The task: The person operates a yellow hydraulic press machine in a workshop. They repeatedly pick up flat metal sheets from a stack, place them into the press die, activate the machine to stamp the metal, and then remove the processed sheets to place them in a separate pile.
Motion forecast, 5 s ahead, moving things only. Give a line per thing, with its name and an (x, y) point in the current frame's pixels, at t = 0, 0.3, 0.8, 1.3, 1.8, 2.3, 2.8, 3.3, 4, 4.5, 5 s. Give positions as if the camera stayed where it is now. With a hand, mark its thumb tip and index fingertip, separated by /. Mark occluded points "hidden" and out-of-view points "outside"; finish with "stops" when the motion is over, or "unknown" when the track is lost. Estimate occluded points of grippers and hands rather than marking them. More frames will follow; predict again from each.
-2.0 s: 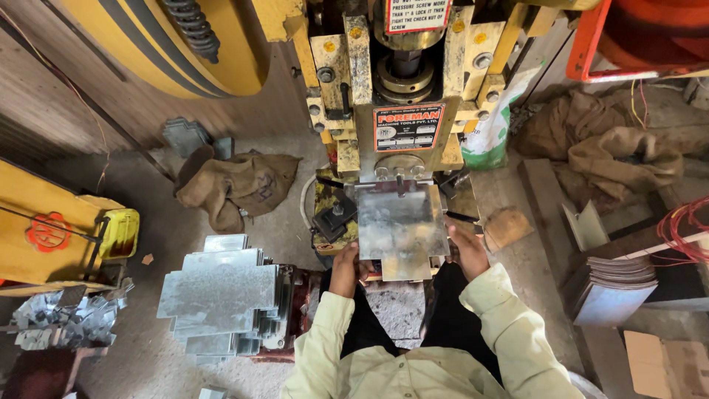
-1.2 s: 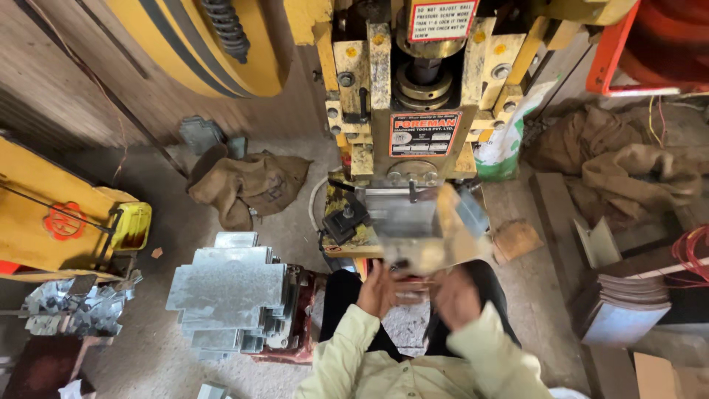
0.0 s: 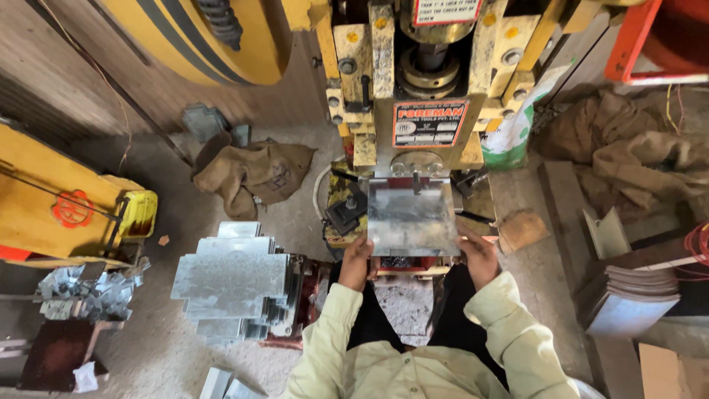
galvanized metal sheet: (411, 218) (410, 220) (427, 214) (414, 217) (411, 207) (414, 205) (428, 208) (416, 199) (419, 200) (360, 288) outside
left hand: (369, 240)/(375, 231) (351, 233)/(378, 235) (371, 235)/(395, 240) (383, 239)/(383, 223) (404, 264)/(410, 261) (411, 223)/(412, 236) (375, 233)/(384, 218) (380, 221)/(371, 203) (398, 220)/(379, 195) (387, 393)/(379, 336) outside
right hand: (461, 241)/(456, 228) (472, 229)/(459, 236) (470, 218)/(464, 216) (427, 246)/(421, 249) (425, 243)/(420, 244) (462, 230)/(431, 235) (438, 230)/(468, 208) (435, 222)/(454, 199) (452, 214)/(463, 193) (434, 250)/(428, 238) (263, 374)/(264, 358)

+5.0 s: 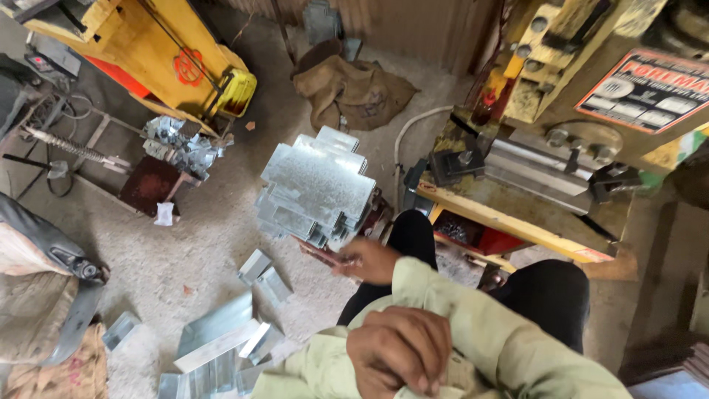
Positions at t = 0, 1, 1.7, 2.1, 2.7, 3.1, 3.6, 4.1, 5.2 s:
galvanized metal sheet: (318, 181) (347, 179) (330, 190) (412, 218) (547, 217) (541, 193) (528, 193) (536, 192) (524, 199)
left hand: outside/(429, 396) outside/(524, 390) (356, 272)/(384, 252) (328, 227)/(346, 235) (494, 223)/(496, 212) (487, 201)/(493, 199) (471, 193)/(479, 197) (466, 177)/(486, 184) (486, 217)/(494, 201)
right hand: (339, 268)/(340, 255) (378, 230)/(375, 221) (360, 246)/(359, 236) (459, 235)/(462, 225) (560, 264)/(553, 255) (590, 240)/(600, 225) (598, 229)/(578, 218) (629, 232)/(590, 217) (586, 247)/(581, 238)

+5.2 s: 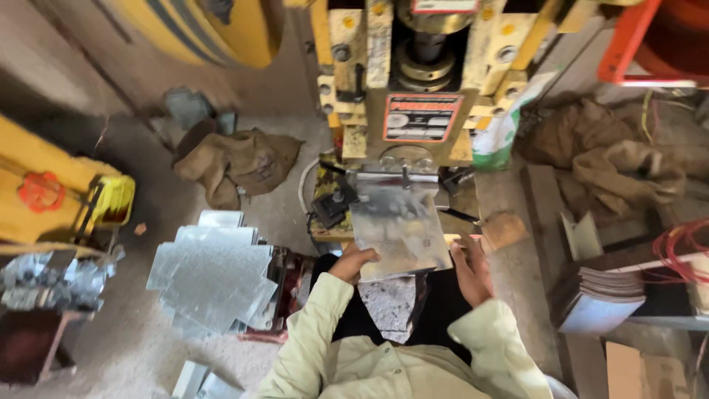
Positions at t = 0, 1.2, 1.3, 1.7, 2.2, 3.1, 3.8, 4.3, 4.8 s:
galvanized metal sheet: (399, 229) (397, 219) (399, 211) (408, 211) (411, 209) (399, 211) (415, 227) (407, 206) (398, 193)
left hand: (378, 257)/(380, 241) (349, 242)/(358, 241) (341, 237)/(359, 236) (347, 234)/(371, 228) (380, 241)/(372, 222) (379, 281)/(385, 278) (395, 234)/(399, 249) (387, 249)/(368, 223) (365, 219)/(357, 199)
right hand: (453, 250)/(449, 243) (460, 225)/(427, 231) (463, 219)/(429, 227) (445, 216)/(446, 211) (410, 244)/(405, 239) (403, 242)/(400, 242) (442, 236)/(427, 233) (430, 232)/(447, 212) (420, 220)/(437, 194)

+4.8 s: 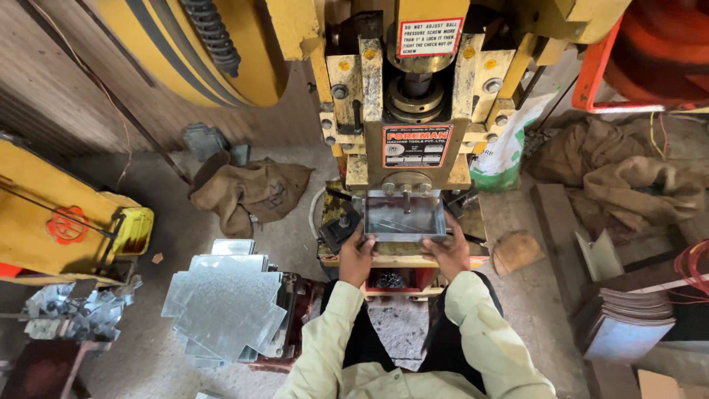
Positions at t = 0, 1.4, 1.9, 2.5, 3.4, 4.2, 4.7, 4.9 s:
galvanized metal sheet: (404, 216) (320, 315) hidden hidden hidden hidden hidden hidden
galvanized metal sheet: (224, 305) (224, 305) (224, 305) (236, 302) (413, 253) (416, 243) (423, 234) (414, 236)
left hand: (372, 241)/(364, 221) (398, 322)/(398, 310) (253, 352)/(241, 352) (241, 333)/(232, 333) (371, 283)/(376, 274) (359, 261)/(375, 259) (364, 261)/(382, 253) (383, 273)/(402, 261)
right hand: (426, 243)/(443, 217) (362, 301)/(362, 283) (333, 345)/(325, 348) (374, 325)/(365, 326) (457, 276)/(456, 257) (487, 255)/(459, 250) (458, 238)/(453, 235) (418, 308)/(406, 308)

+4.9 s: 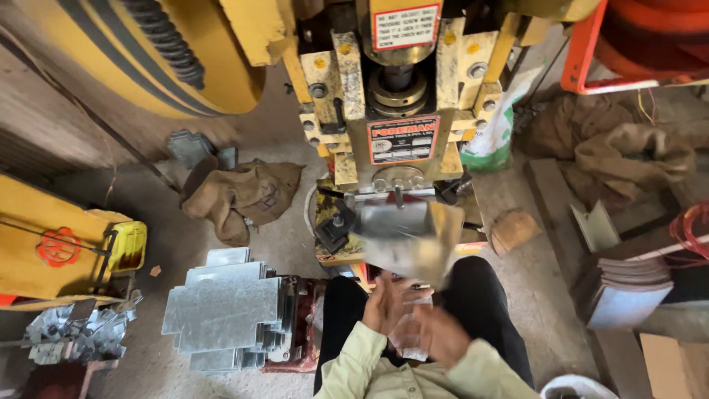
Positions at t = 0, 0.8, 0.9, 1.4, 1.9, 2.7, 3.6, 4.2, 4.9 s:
galvanized metal sheet: (408, 238) (400, 241) (399, 238) (409, 231) (420, 239) (402, 236) (422, 264) (403, 223) (400, 217)
left hand: (380, 278)/(398, 263) (366, 272)/(367, 259) (363, 269)/(367, 257) (342, 259)/(370, 254) (372, 266)/(381, 257) (381, 283)/(386, 275) (394, 269)/(400, 276) (374, 251)/(363, 232) (373, 239)/(349, 230)
right hand: (417, 310)/(406, 311) (448, 263)/(447, 246) (449, 259)/(445, 244) (470, 230)/(454, 236) (444, 259)/(443, 254) (418, 264)/(414, 267) (471, 251)/(444, 248) (424, 245)/(443, 220) (419, 236)/(451, 207)

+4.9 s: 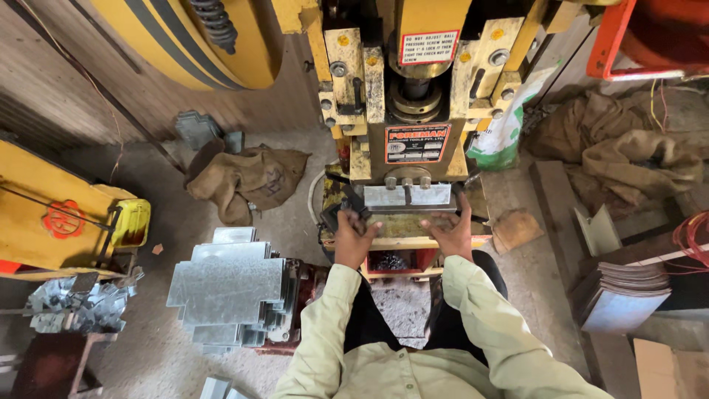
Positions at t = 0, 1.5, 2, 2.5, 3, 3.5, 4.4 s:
galvanized metal sheet: (409, 203) hidden outside outside hidden hidden hidden
galvanized metal sheet: (226, 284) (226, 284) (227, 304) (196, 312) (336, 273) (411, 250) (409, 231)
left hand: (379, 223)/(355, 213) (191, 307)/(153, 311) (191, 327)/(185, 341) (159, 327)/(143, 337) (296, 274)/(280, 261) (372, 273)/(377, 270) (356, 246)/(378, 254)
right hand: (425, 223)/(459, 196) (370, 326)/(361, 324) (414, 311)/(404, 309) (416, 309)/(406, 307) (418, 309)/(406, 285) (452, 278)/(445, 264) (473, 241)/(453, 234)

